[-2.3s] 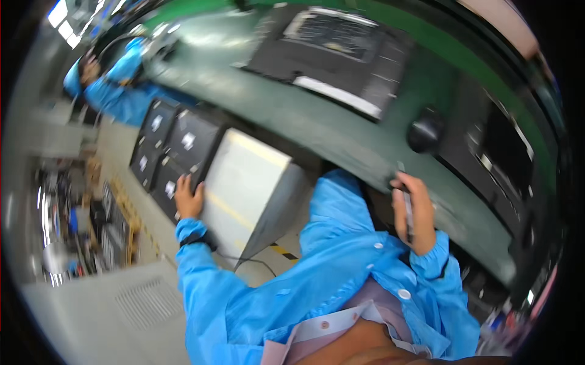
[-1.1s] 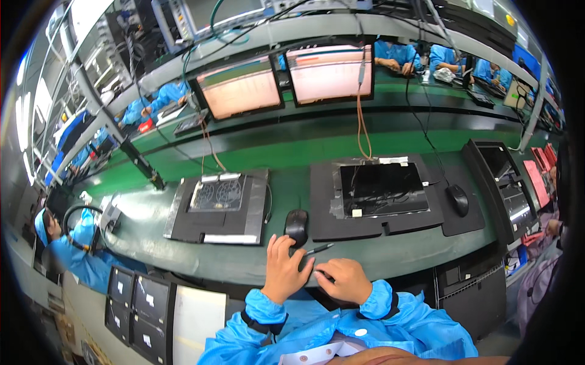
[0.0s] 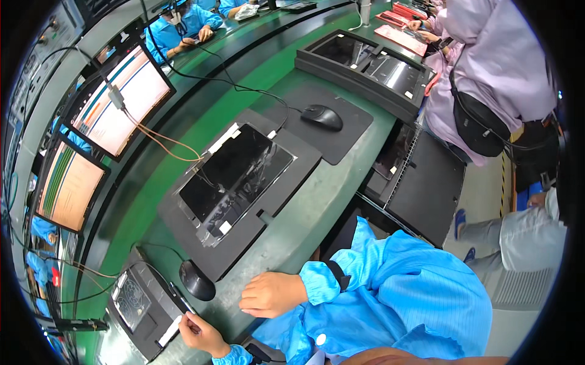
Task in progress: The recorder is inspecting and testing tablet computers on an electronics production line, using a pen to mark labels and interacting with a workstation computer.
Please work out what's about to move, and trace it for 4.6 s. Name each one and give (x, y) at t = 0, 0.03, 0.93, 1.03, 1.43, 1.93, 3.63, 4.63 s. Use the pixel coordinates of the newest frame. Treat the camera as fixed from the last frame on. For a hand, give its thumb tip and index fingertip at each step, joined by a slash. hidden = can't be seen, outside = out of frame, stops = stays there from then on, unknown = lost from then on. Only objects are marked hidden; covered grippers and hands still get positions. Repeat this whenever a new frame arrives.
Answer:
black pen: (182, 299) (182, 299) (182, 299) (182, 299) (182, 299) (182, 299) (199, 307) (261, 322)
gray tablet with white labels: (234, 180) (234, 180) (234, 180) (234, 180) (234, 180) (234, 180) (216, 363) (199, 323)
left hand: (187, 313)/(188, 315) (187, 313)/(188, 315) (259, 295)/(251, 280) (260, 295)/(251, 280) (266, 293)/(256, 283) (261, 288)/(241, 276) outside (211, 346)/(204, 335)
right hand: (249, 311)/(248, 305) (249, 311)/(248, 305) (248, 309)/(249, 301) (250, 309)/(251, 302) (257, 308)/(254, 304) (266, 253)/(264, 249) (194, 299)/(191, 298) (236, 336)/(227, 335)

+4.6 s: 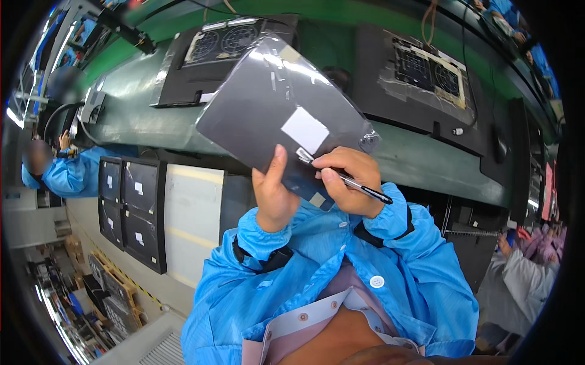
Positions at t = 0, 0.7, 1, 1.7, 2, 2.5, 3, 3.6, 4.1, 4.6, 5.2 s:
black pen: (355, 184) (399, 140) stops
gray tablet with white labels: (285, 120) (329, 127) (364, 138) (337, 140) (174, 192) (170, 288) (191, 211) (184, 196) stops
black foam sheet: (475, 268) (475, 268) (456, 263) (481, 277) (446, 124) (191, 214) (203, 185) hidden hidden hidden hidden
left hand: (272, 150)/(277, 134) (305, 128)/(322, 123) (343, 131)/(356, 130) (299, 131)/(315, 124) (148, 213)/(153, 198) (163, 310)/(160, 298) (175, 226)/(178, 217) (156, 216)/(141, 219) (373, 165)/(375, 165) (376, 152)/(376, 153) (381, 155)/(382, 152)
right hand: (325, 169)/(322, 159) (442, 201)/(455, 192) (469, 279)/(461, 290) (480, 319)/(485, 311) (483, 214)/(484, 189) (214, 232)/(218, 233) (235, 221)/(246, 221) (401, 203)/(402, 182) (531, 188)/(532, 192) (522, 174)/(527, 164) (530, 171)/(533, 167)

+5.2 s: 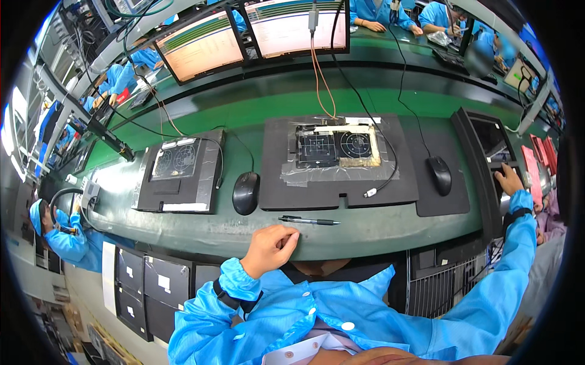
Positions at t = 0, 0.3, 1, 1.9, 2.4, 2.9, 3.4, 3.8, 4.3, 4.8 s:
film-wrapped black tablet: (508, 187) (508, 187) (527, 200) (205, 201) (163, 224) (166, 208) stops
left hand: (296, 237)/(295, 235) (296, 236)/(295, 234) (289, 240)/(291, 237) (184, 231)/(189, 215) (147, 248)/(147, 234) (151, 232)/(152, 218) (150, 231)/(152, 220) unknown
right hand: (499, 172)/(503, 165) (504, 177)/(504, 169) (542, 201)/(544, 190) (287, 238)/(288, 233) (234, 195)/(242, 171) (237, 197)/(244, 174) (234, 197)/(243, 173) (240, 198)/(248, 175) stops

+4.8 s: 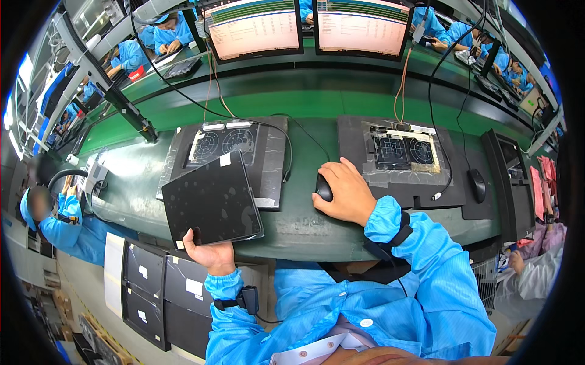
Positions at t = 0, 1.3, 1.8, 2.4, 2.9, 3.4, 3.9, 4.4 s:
film-wrapped black tablet: (212, 201) (209, 204) (212, 203) (220, 203) (216, 180) (227, 152) (228, 155) (232, 155)
cable with black plug: (286, 175) (294, 184) (256, 193) (269, 193) hidden hidden hidden (279, 151)
left hand: (188, 230)/(191, 214) (188, 227)/(193, 216) (190, 224)/(194, 216) (196, 222)/(200, 209) (197, 187)/(205, 175) (213, 160)/(226, 166) (211, 187)/(192, 160) (255, 228)/(250, 227)
right hand: (316, 197)/(322, 171) (299, 182)/(292, 175) (267, 199)/(264, 188) (278, 198)/(275, 189) (267, 202)/(261, 174) (263, 178)/(256, 155) (260, 189)/(258, 168) (464, 181)/(473, 164)

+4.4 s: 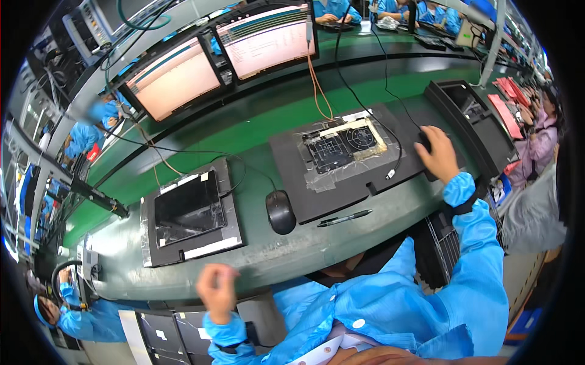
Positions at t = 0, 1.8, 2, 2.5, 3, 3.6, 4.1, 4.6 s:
film-wrapped black tablet: (464, 102) (458, 91) (466, 70) (367, 212) (267, 243) (262, 235) (276, 229) (360, 146)
black cable with white plug: (390, 173) (390, 173) (390, 173) (392, 177) (394, 180) (325, 227) (338, 216) (411, 130)
left hand: (230, 267)/(226, 267) (318, 247)/(314, 253) (329, 253)/(326, 255) (316, 229)/(330, 212) (262, 270)/(264, 257) (268, 259)/(266, 246) (278, 249)/(280, 236) (373, 228)/(369, 227)
right hand: (415, 147)/(419, 127) (476, 90)/(473, 93) (486, 82)/(485, 81) (403, 160)/(386, 150) (395, 185)/(389, 177) (334, 234)/(329, 223) (350, 219)/(353, 212) (407, 139)/(398, 137)

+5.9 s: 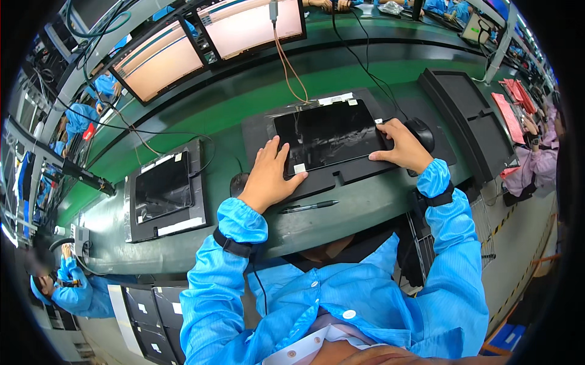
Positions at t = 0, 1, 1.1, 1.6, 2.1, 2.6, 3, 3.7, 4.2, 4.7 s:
black two-slot foam tray: (473, 119) (480, 120) (487, 122) (469, 268) (463, 247) stops
left hand: (301, 175)/(285, 144) (325, 258)/(328, 246) (317, 257)/(320, 245) (277, 255)/(282, 251) (293, 255)/(296, 250) (287, 254)/(288, 254) (273, 285)/(271, 284) (291, 251)/(288, 250) (286, 244)/(282, 247) (299, 245)/(292, 246)
right hand: (374, 158)/(379, 126) (483, 178)/(490, 168) (490, 187)/(498, 178) (432, 252)/(442, 257) (419, 241)/(431, 243) (421, 235)/(433, 241) (431, 232)/(432, 241) (430, 232)/(432, 241) (430, 233)/(433, 240) (435, 229)/(435, 237)

